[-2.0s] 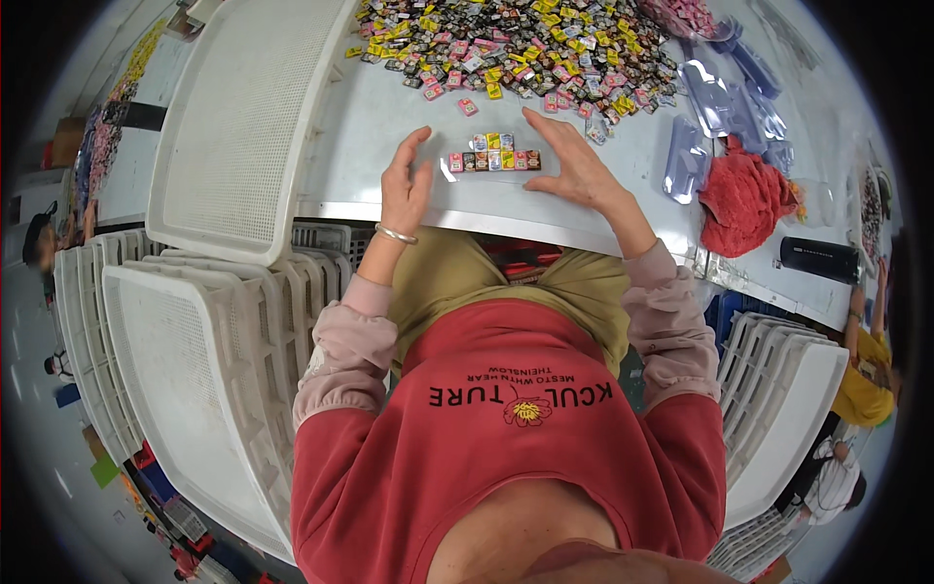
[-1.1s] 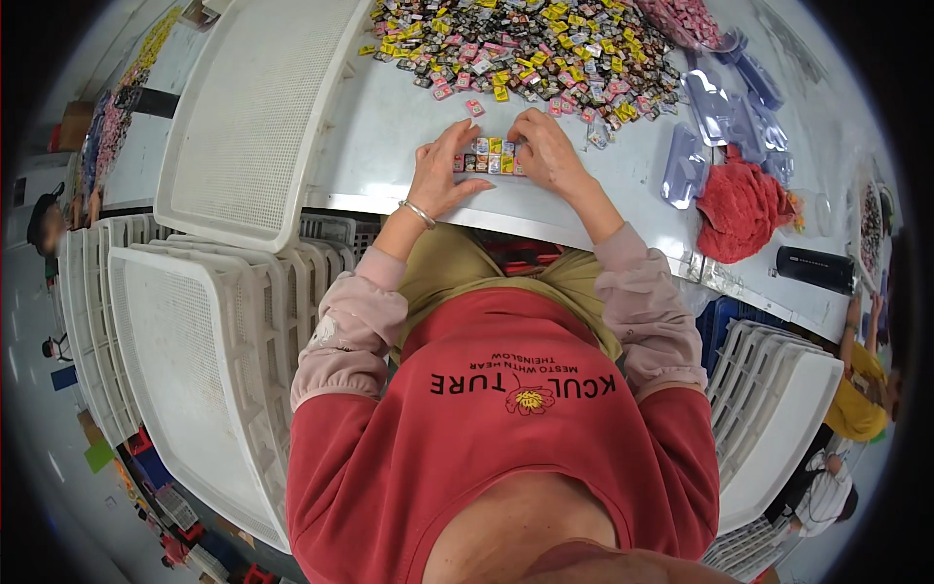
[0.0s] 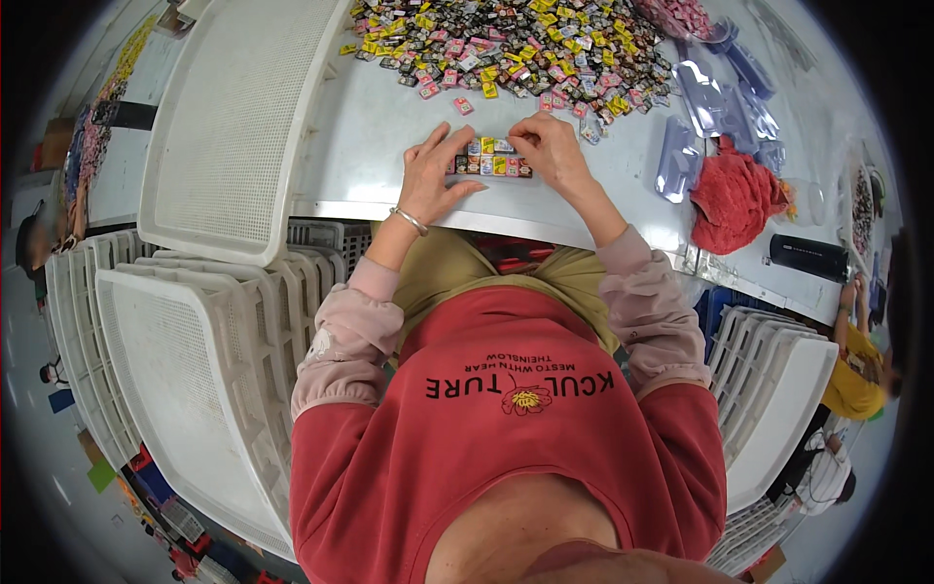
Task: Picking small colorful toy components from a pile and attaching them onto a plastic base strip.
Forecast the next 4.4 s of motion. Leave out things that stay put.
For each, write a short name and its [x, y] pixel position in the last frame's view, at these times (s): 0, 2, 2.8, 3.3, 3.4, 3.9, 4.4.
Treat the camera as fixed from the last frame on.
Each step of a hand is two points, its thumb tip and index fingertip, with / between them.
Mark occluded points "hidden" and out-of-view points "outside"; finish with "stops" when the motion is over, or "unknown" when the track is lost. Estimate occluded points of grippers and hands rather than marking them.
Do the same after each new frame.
filled clear blister pack: [493, 159] [489, 158] [481, 151] [387, 18] outside outside outside
left hand: [480, 188]/[468, 134] [480, 191]/[476, 142] [444, 156]/[422, 126] [364, 52]/[379, 42] [321, 22]/[332, 15] [300, 4]/[298, 4] [324, 19]/[321, 18]
right hand: [514, 139]/[513, 132] [508, 152]/[509, 134] [495, 175]/[489, 115] [452, 81]/[446, 3] [462, 70]/[469, 5] [486, 169]/[487, 138] [492, 165]/[495, 140]

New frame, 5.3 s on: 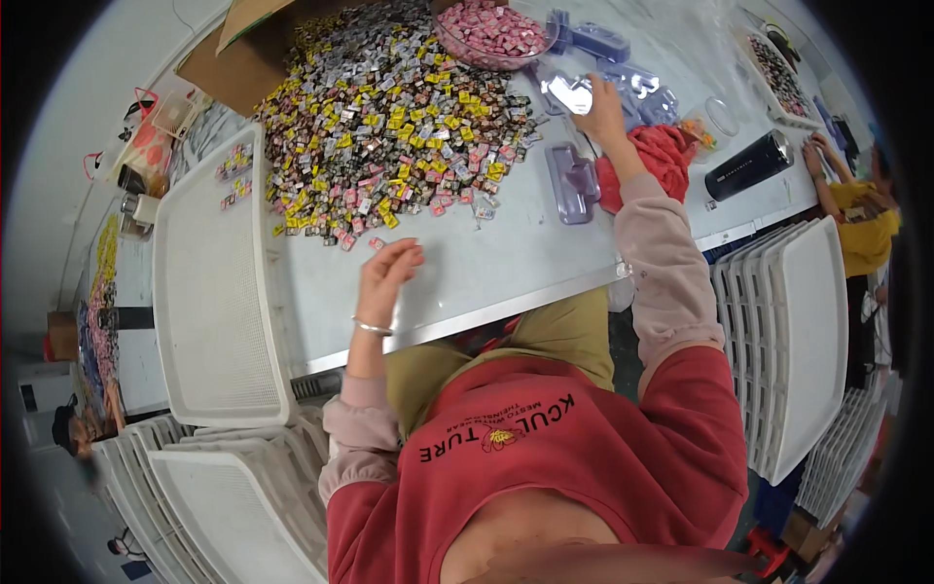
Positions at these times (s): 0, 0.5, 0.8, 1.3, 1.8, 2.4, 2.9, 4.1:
stack of bluish clear blister trays: [566, 91] [435, 200] [430, 208] [448, 192] [527, 130] [516, 130] stops
single clear blister tray: hidden hidden hidden [476, 237] [564, 177] [382, 290] [410, 270] [405, 289]
small pink toy piece: [376, 244] [376, 244] [376, 244] [376, 244] [376, 244] [376, 244] [403, 219] [406, 278]
left hand: [408, 253]/[414, 242] [420, 191]/[419, 174] [424, 211]/[405, 170] [461, 206]/[430, 159] [503, 124]/[491, 108] [388, 308]/[381, 285] [395, 282]/[386, 275] [420, 296]/[398, 275]
right hand: [573, 113]/[583, 76] [453, 243]/[454, 207] [449, 253]/[445, 242] [501, 207]/[490, 212] [595, 180]/[586, 182] [391, 240]/[385, 235] [399, 230]/[395, 220] [410, 276]/[413, 268]

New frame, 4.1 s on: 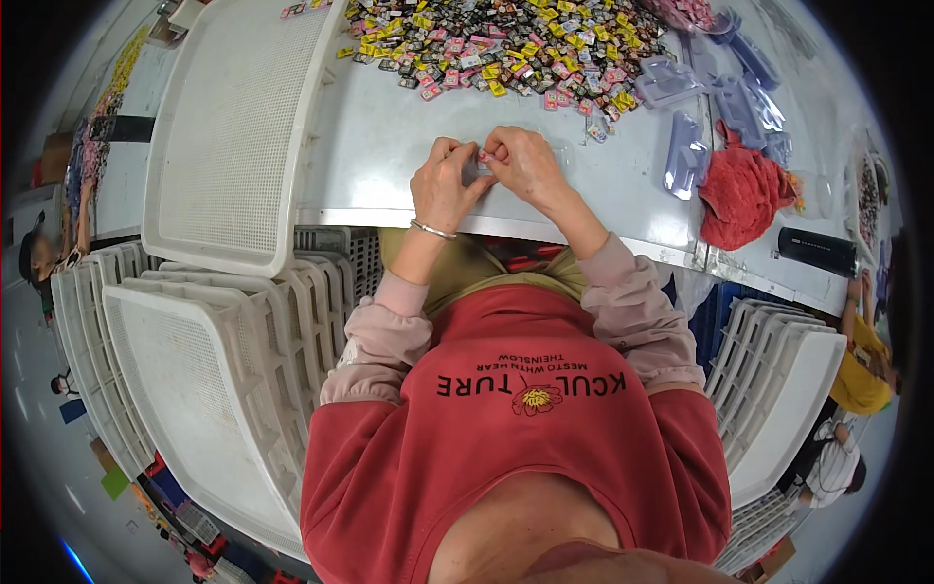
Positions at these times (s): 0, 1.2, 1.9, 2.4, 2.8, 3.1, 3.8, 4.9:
single clear blister tray: [489, 166] [520, 153] [518, 156] [518, 156] [518, 156] [518, 156] hidden [507, 155]
small black toy piece: hidden hidden [497, 123] [501, 122] [498, 109] [506, 130] [492, 139] [495, 159]
left hand: [487, 181]/[474, 149] [489, 182]/[487, 160] [480, 114]/[488, 113] [483, 116]/[490, 113] [486, 124]/[487, 112] [482, 161]/[457, 116] [492, 149]/[488, 135] [489, 186]/[482, 158]
right hand: [487, 156]/[494, 150] [517, 94]/[517, 79] [536, 113]/[527, 104] [524, 114]/[520, 110] [508, 118]/[505, 108] [506, 122]/[505, 118] [505, 136]/[500, 128] [505, 166]/[504, 163]

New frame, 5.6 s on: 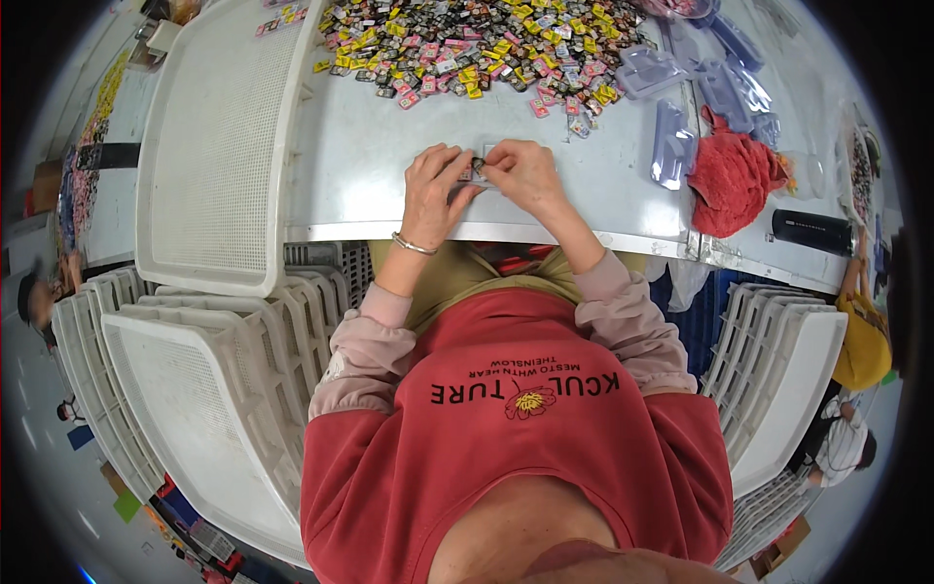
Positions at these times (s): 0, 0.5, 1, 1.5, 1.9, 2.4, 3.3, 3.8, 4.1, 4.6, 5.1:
small brown toy piece: hidden hidden hidden hidden hidden [592, 95] [484, 162] stops
left hand: [475, 191]/[470, 156] [478, 189]/[465, 156] [480, 192]/[466, 156] [478, 191]/[464, 158] [468, 189]/[463, 158] [464, 192]/[454, 154] [472, 189]/[469, 165] [470, 189]/[466, 166] [468, 191]/[461, 166] [478, 201]/[488, 166] [482, 200]/[490, 164]
right hand: [486, 164]/[493, 158] [486, 166]/[483, 161] [478, 171]/[475, 158] [481, 159]/[480, 155] [500, 162]/[496, 160] [592, 103]/[593, 93] [492, 157]/[489, 143] [493, 158]/[484, 151] [493, 155]/[484, 147] [511, 54]/[512, 32] [484, 13]/[475, 5]

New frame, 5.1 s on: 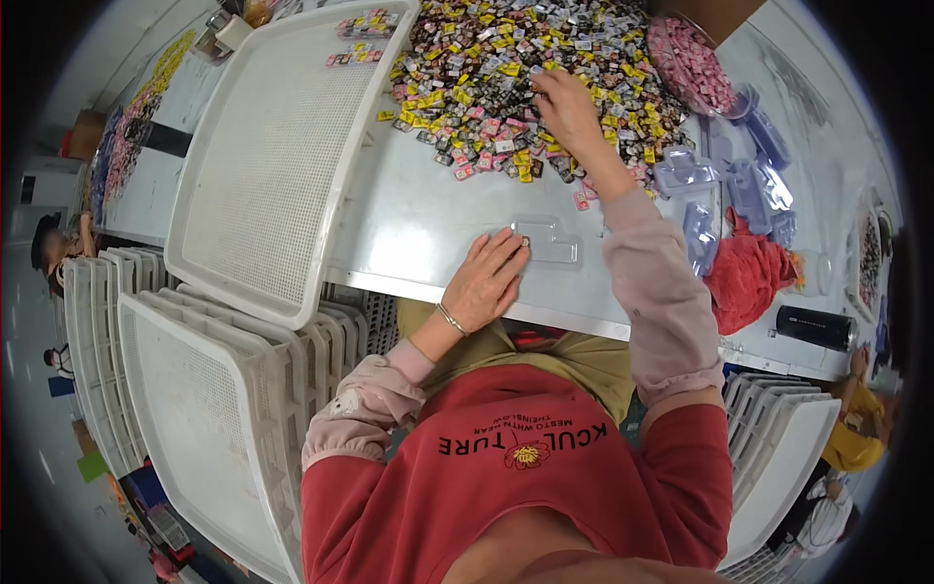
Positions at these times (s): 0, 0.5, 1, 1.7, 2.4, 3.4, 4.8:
small yellow toy piece: hidden hidden hidden [516, 167] [535, 245] hidden [525, 245]
left hand: [514, 278]/[527, 247] [512, 282]/[523, 249] [503, 268]/[509, 241] [478, 252]/[474, 222] [508, 269]/[519, 250] stops
right hand: [544, 94]/[536, 84] [499, 130]/[491, 114] [584, 115]/[584, 102] [519, 174]/[514, 162] [550, 244]/[544, 228] [540, 254]/[524, 241] [539, 246]/[535, 238]

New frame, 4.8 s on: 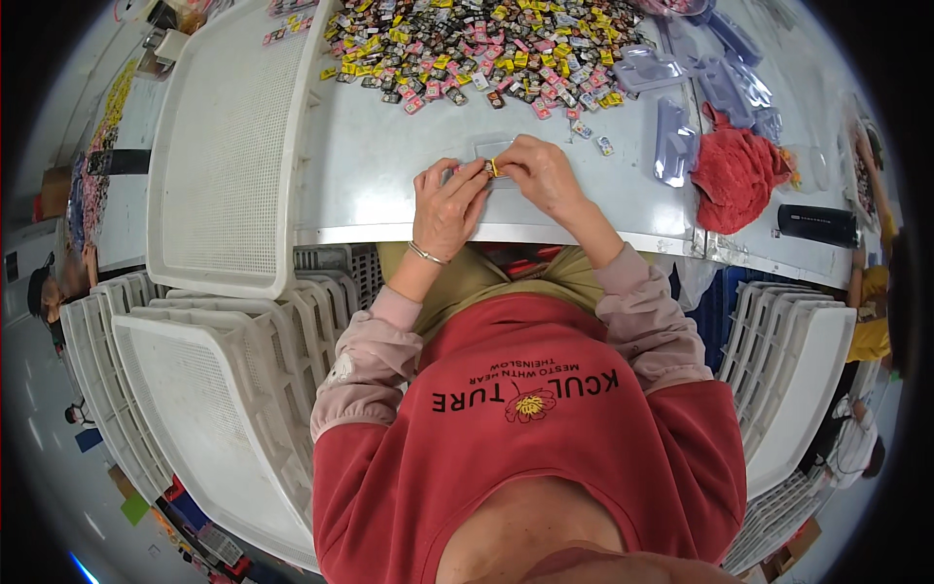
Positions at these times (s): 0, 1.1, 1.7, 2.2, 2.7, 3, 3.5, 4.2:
left hand: [482, 194]/[486, 175] [485, 186]/[496, 160] [495, 185]/[501, 160] [501, 188]/[506, 164] [502, 184]/[507, 161] [498, 184]/[501, 159] [384, 162]/[387, 147] [482, 165]/[481, 142]
right hand: [507, 166]/[501, 158] outside outside outside outside [481, 16]/[465, 4] [500, 61]/[489, 62] [540, 133]/[531, 129]

